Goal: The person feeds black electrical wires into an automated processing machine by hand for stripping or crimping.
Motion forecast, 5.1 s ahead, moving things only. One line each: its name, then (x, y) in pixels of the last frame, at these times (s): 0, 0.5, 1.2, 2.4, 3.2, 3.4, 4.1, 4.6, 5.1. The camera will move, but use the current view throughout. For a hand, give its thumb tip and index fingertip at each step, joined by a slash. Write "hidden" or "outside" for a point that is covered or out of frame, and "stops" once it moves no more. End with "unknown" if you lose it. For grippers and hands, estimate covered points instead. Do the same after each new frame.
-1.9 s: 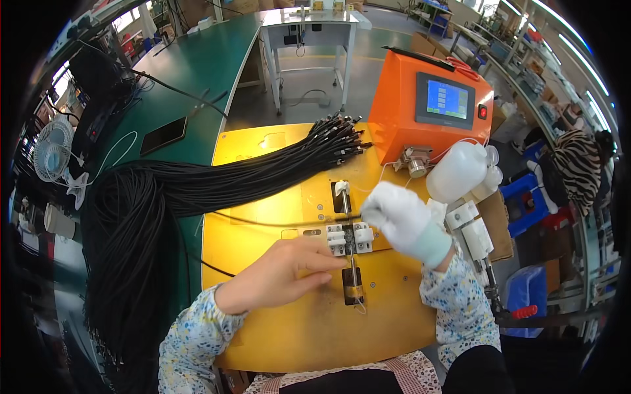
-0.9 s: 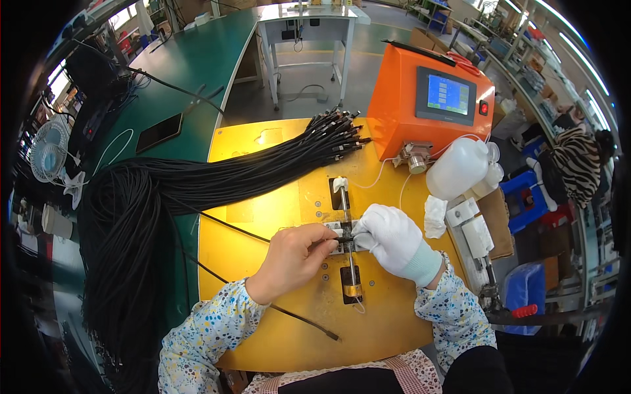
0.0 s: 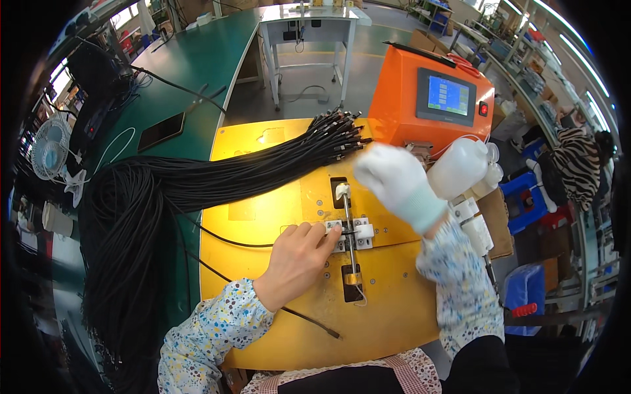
black cable: (242, 244) (248, 243) (231, 249) (218, 274) stops
black cable: hidden hidden (291, 190) (236, 260) (239, 258) (235, 256) (220, 261) (225, 265) (225, 265)
black cable: hidden hidden hidden hidden (299, 165) (294, 179) (284, 208) (244, 245) (246, 244)
left hand: (320, 249)/(335, 230) (327, 248)/(342, 231) (315, 259)/(322, 245) (318, 251)/(333, 229) (321, 243)/(338, 224) (322, 234)/(330, 219) (303, 265)/(307, 257) (325, 247)/(333, 231) (323, 252)/(338, 230)
right hand: (362, 177)/(363, 171) (337, 128)/(335, 125) (378, 215)/(379, 202) (357, 221)/(361, 217) (347, 171)/(348, 158) (382, 194)/(375, 176) (373, 225)/(371, 216) (355, 237)/(356, 231) (322, 159)/(320, 145)

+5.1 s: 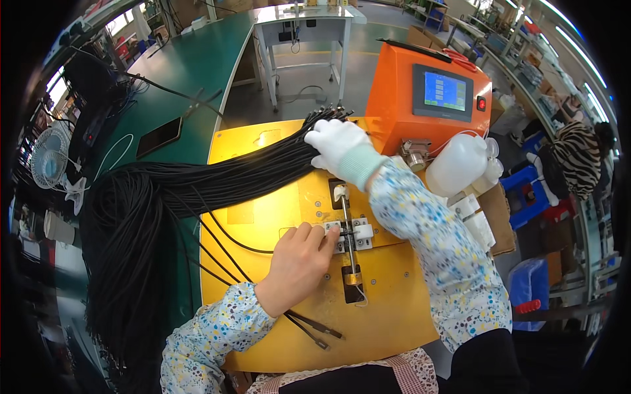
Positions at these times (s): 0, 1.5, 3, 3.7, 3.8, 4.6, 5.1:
black cable: hidden (251, 255) (235, 239) (242, 252) hidden hidden hidden
black cable: hidden hidden (294, 174) (252, 236) (253, 233) (250, 243) (244, 247)
left hand: (319, 252)/(334, 230) (316, 253)/(332, 234) (314, 256)/(326, 242) (332, 257)/(333, 250) (334, 248)/(339, 238) (323, 252)/(332, 232) (318, 250)/(332, 230)
right hand: (317, 159)/(315, 146) (355, 237)/(357, 231) (367, 178)/(363, 169) (345, 258)/(342, 247) (351, 254)/(348, 241) (349, 155)/(351, 156) (364, 194)/(362, 183)

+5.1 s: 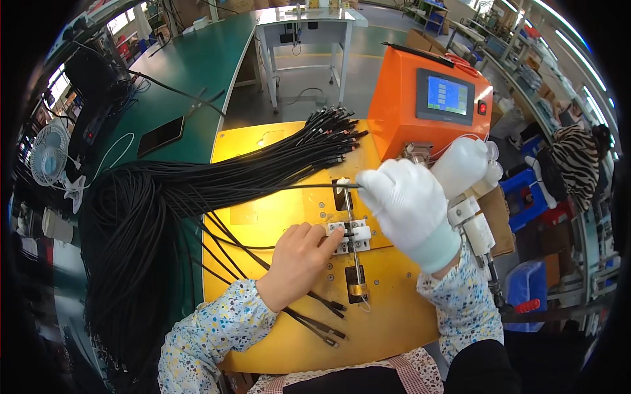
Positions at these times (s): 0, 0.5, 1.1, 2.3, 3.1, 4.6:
black cable: (291, 186) (293, 197) (254, 239) (251, 252) hidden hidden
black cable: hidden hidden hidden (277, 148) (263, 212) (253, 245)
left hand: (323, 250)/(337, 230) (316, 260)/(328, 245) (339, 252)/(335, 252) (324, 252)/(337, 231) (327, 278)/(343, 259) (325, 251)/(342, 234)
right hand: (370, 194)/(368, 182) (376, 207)/(376, 198) (362, 239)/(363, 239) (319, 146)/(317, 141) (363, 222)/(363, 212) (345, 136)/(343, 134)

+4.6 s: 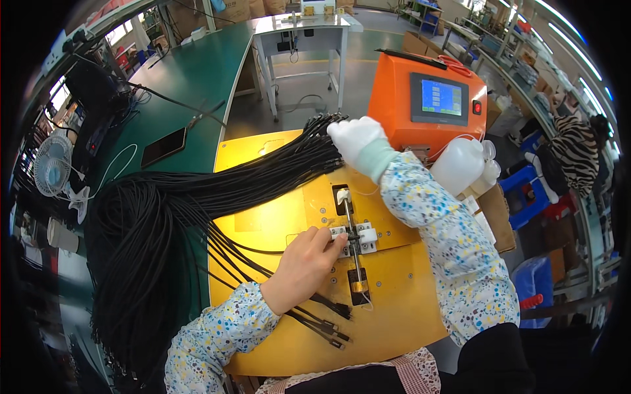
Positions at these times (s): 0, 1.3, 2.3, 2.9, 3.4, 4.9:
black cable: hidden hidden hidden (298, 175) (304, 183) (299, 195)
left hand: (327, 255)/(343, 237) (342, 259)/(340, 255) (327, 255)/(338, 237) (321, 253)/(335, 236) (320, 244)/(323, 239) (348, 284)/(344, 285)
right hand: (342, 141)/(340, 140) (361, 238)/(366, 242) (335, 162)/(337, 157) (347, 165)/(345, 161) (384, 192)/(385, 183) (365, 293)/(363, 282)

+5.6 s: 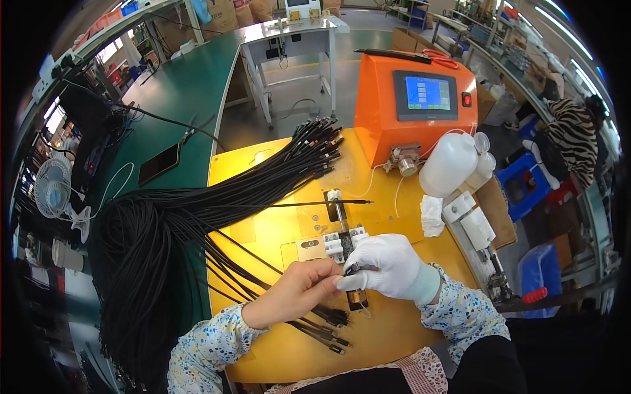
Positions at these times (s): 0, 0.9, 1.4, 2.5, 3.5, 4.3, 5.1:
black cable: (256, 257) (242, 250) hidden hidden hidden hidden hidden
black cable: (294, 204) (285, 205) (252, 252) (247, 252) (284, 332) stops
black cable: hidden hidden hidden (276, 181) (252, 253) (254, 259) (256, 261)
left hand: (341, 280)/(343, 287) (328, 249)/(338, 229) (328, 252)/(332, 242) (321, 263)/(335, 242) (335, 261)/(332, 257) (331, 250)/(335, 241) (324, 264)/(338, 239)
right hand: (341, 291)/(350, 272) (367, 217)/(368, 205) (357, 244)/(361, 238) (320, 173)/(319, 169) (358, 247)/(358, 249) (355, 244)/(354, 240) (335, 157)/(335, 156)

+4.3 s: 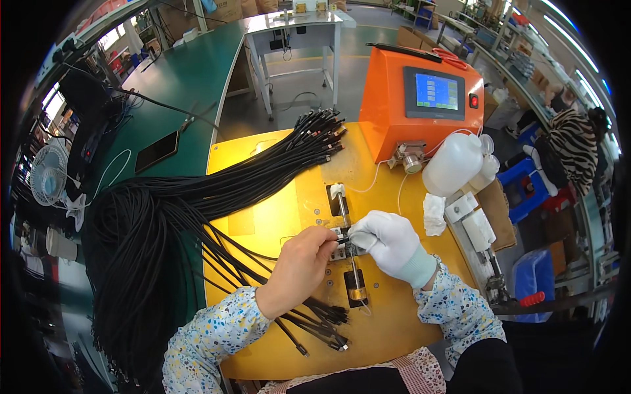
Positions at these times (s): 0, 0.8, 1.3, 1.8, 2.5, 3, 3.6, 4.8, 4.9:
black cable: hidden hidden (275, 205) (252, 229) (254, 250) (254, 250) (247, 253) hidden hidden
black cable: hidden hidden hidden hidden hidden hidden (284, 178) (255, 238) (253, 238)
left hand: (331, 245)/(335, 236) (323, 259)/(339, 234) (316, 250)/(322, 238) (333, 259)/(340, 244) (320, 259)/(332, 234) (321, 260)/(336, 231) (312, 247)/(320, 230) (320, 260)/(333, 237) (316, 261)/(333, 237)
right hand: (355, 240)/(355, 236) (337, 151)/(338, 150) (361, 206)/(359, 197) (365, 240)/(362, 235) (357, 239)/(358, 232) (293, 157)/(289, 150) (326, 177)/(330, 170) (331, 184)/(332, 178) (293, 167)/(294, 156)

